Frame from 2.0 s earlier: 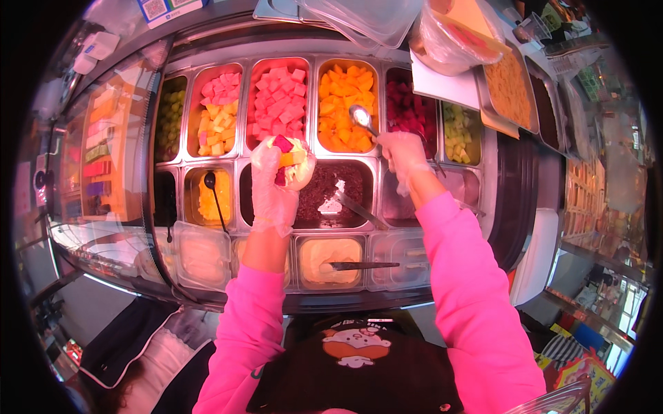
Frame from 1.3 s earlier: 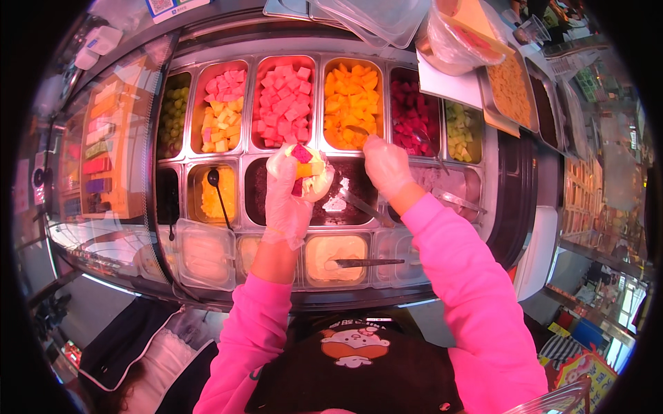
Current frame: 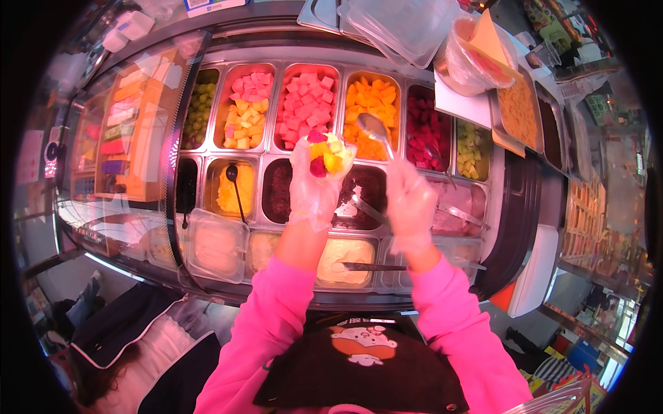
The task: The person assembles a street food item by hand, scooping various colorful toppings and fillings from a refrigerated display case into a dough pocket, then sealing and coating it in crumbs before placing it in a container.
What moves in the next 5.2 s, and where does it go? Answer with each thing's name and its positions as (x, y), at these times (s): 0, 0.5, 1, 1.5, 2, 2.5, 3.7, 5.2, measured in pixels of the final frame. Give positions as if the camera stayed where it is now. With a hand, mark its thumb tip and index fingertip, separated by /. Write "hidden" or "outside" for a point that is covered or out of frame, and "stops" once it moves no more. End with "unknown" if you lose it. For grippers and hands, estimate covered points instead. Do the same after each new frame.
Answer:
white dough wrapper with filling: (329, 155) (272, 196) (250, 187) (231, 182) (227, 198) (229, 219) (234, 202) (240, 182)
orange mango chunk: (333, 162) (274, 211) (247, 200) (220, 202) (216, 221) (215, 244) (225, 225) (243, 198)
red watermelon cube: hidden hidden (229, 171) (206, 169) (203, 186) (202, 210) (212, 194) (225, 176)
left hand: (295, 147)/(314, 136) (239, 187)/(263, 171) (198, 172)/(246, 156) (185, 169)/(219, 154) (180, 182)/(216, 167) (181, 207)/(220, 187) (205, 188)/(227, 175) (210, 177)/(227, 170)
right hand: (391, 168)/(391, 163) (329, 117)/(328, 116) (251, 156)/(245, 149) (240, 107)/(238, 126) (264, 156)/(250, 167) (264, 190)/(261, 181) (293, 127)/(292, 137) (245, 189)/(248, 183)

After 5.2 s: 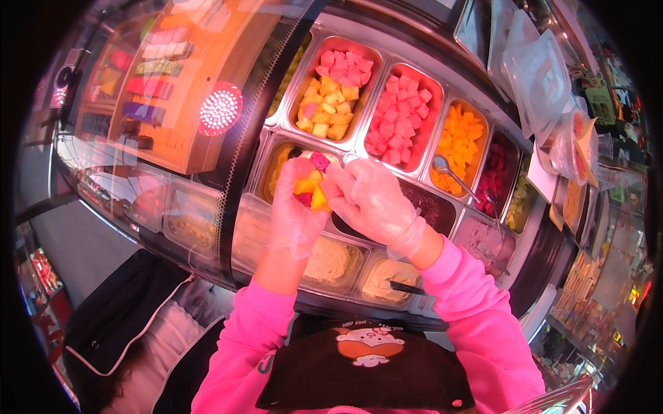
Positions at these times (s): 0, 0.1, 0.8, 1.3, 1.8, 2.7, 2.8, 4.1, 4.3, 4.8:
white dough wrapper with filling: (321, 180) (320, 182) (311, 174) (317, 174) (315, 169) (307, 175) (307, 176) (305, 209) (307, 213) (331, 256)
orange mango chunk: (320, 201) (319, 203) (308, 195) (311, 195) (307, 191) (301, 200) (300, 201) (295, 233) (296, 238) (312, 276)
red watermelon cube: (302, 168) (301, 169) (290, 163) (296, 160) (293, 156) (285, 163) (285, 164) (284, 198) (285, 202) hidden
red watermelon cube: (330, 188) (327, 190) (318, 181) (322, 182) (318, 178) (313, 189) (312, 190) (309, 226) (309, 230) (330, 269)
pale yellow fruit cube: hidden hidden (326, 105) (310, 170) (305, 164) (295, 176) (296, 177) (294, 213) (295, 217) (313, 252)
pale pink fruit chunk: hidden hidden hidden hidden hidden (318, 166) (320, 168) (318, 204) (318, 208) (347, 247)
left hand: (283, 164)/(305, 160) (283, 165)/(304, 161) (277, 159)/(302, 152) (281, 158)/(305, 150) (275, 157)/(299, 146) (264, 165)/(294, 151) (265, 166)/(295, 152) (263, 197)/(299, 179) (265, 200)/(298, 181) (286, 230)/(329, 203)
right hand: (335, 197)/(341, 191) (331, 196)/(334, 188) (327, 117)/(327, 100) (328, 123)/(327, 116) (304, 112)/(308, 101) (314, 108)/(320, 109) (302, 100)/(309, 100) (272, 114)/(273, 104) (264, 110)/(263, 99) (333, 254)/(317, 233)

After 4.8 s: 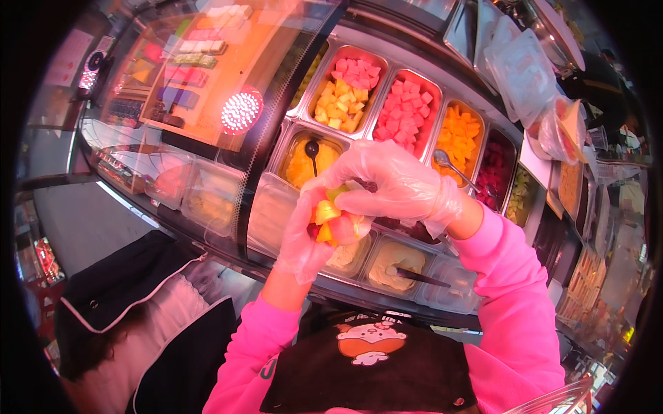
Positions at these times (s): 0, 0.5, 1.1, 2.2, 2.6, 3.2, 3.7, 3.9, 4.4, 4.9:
white dough wrapper with filling: (342, 215) (371, 264) (422, 294) (439, 294) (456, 301) (444, 284) (432, 274) (429, 296) (422, 319) (413, 321)
orange mango chunk: (324, 234) (353, 281) (389, 311) (411, 312) (428, 308) hidden hidden hidden hidden hidden
red watermelon cube: (341, 228) (370, 273) (404, 306) (426, 308) (444, 303) hidden hidden hidden hidden hidden
pale yellow fruit cube: (326, 211) (355, 257) (395, 292) (423, 295) (442, 290) hidden hidden hidden hidden hidden
pale pink fruit chunk: (356, 214) (387, 253) (424, 286) (449, 289) (463, 288) hidden hidden hidden hidden hidden
green grape: (337, 193) (381, 260) (411, 274) (440, 279) (460, 274) hidden hidden hidden hidden hidden
left hand: (304, 187)/(342, 171) (333, 239)/(366, 214) (385, 283)/(411, 247) (427, 279)/(443, 260) (446, 275)/(457, 257) (420, 289)/(444, 254) (422, 308)/(432, 241) (412, 325)/(437, 266) (405, 346)/(435, 301) (388, 336)/(418, 291)
right hand: (345, 204)/(331, 187) (392, 260)/(375, 251) (467, 262)/(445, 277) (499, 253)/(498, 237) (489, 300)/(496, 276) (402, 330)/(407, 311) (418, 362)/(415, 349) (477, 304)/(482, 285) (427, 294)/(425, 291) (440, 262)/(434, 259)

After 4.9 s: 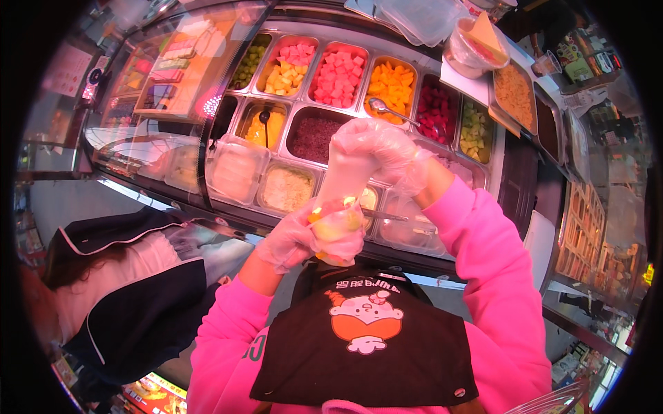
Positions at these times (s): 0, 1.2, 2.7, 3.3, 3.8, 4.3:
white dough wrapper with filling: (338, 223) (324, 175) (318, 228) (346, 207) (347, 208) (332, 223)
left hand: (321, 248)/(348, 202) (330, 207)/(300, 147) (341, 237)/(326, 203) (347, 232)/(350, 157) (317, 232)/(324, 183) (327, 237)/(320, 190)
right hand: (336, 143)/(335, 148) (348, 203)/(344, 196) (306, 230)/(303, 224) (360, 169)/(329, 170) (374, 179)/(342, 172) (357, 213)/(345, 196)

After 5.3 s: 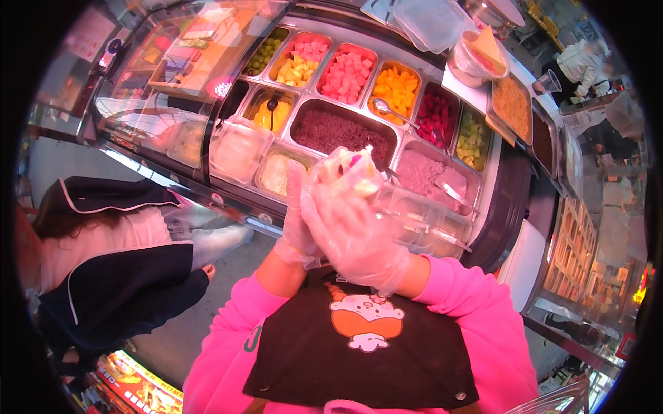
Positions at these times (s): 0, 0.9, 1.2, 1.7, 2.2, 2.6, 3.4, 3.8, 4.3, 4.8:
white dough wrapper with filling: (348, 178) (349, 213) (355, 213) (378, 204) (419, 226) (442, 238) (402, 226) (424, 214) (385, 219) (373, 231)
left hand: (285, 167)/(344, 152) (359, 227)/(373, 199) (367, 218)/(379, 197) (386, 203)/(391, 187) (423, 220)/(426, 209) (445, 225)/(447, 222) (369, 193)/(395, 191) (354, 218)/(379, 158) (371, 195)/(379, 171) (325, 206)/(378, 183)
right hand: (333, 233)/(310, 205) (363, 207)/(364, 200) (365, 198)/(360, 197) (399, 182)/(383, 172) (427, 196)/(419, 183) (459, 192)/(447, 186) (443, 223)/(437, 207) (490, 207)/(458, 170) (451, 205)/(410, 182) (423, 214)/(393, 194)

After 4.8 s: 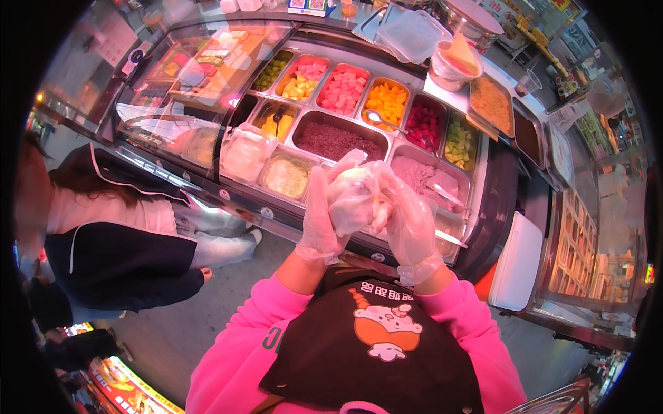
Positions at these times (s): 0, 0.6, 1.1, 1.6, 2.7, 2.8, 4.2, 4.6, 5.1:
white dough wrapper with filling: (357, 199) (337, 200) (363, 215) (400, 227) (436, 237) (437, 236) (494, 107) stops
left hand: (314, 169)/(360, 157) (329, 188)/(351, 172) (331, 185)/(375, 181) (382, 195)/(426, 194) (464, 253)/(463, 205) (466, 249)/(464, 206) (512, 146)/(499, 114) (495, 74)/(475, 76) (486, 73)/(480, 77)
right hand: (401, 182)/(375, 171) (312, 184)/(317, 163) (499, 154)/(512, 149) (434, 236)/(432, 197) (472, 218)/(433, 203) (471, 215)/(434, 202) (497, 81)/(497, 80) (491, 74)/(488, 89) (491, 74)/(483, 83)

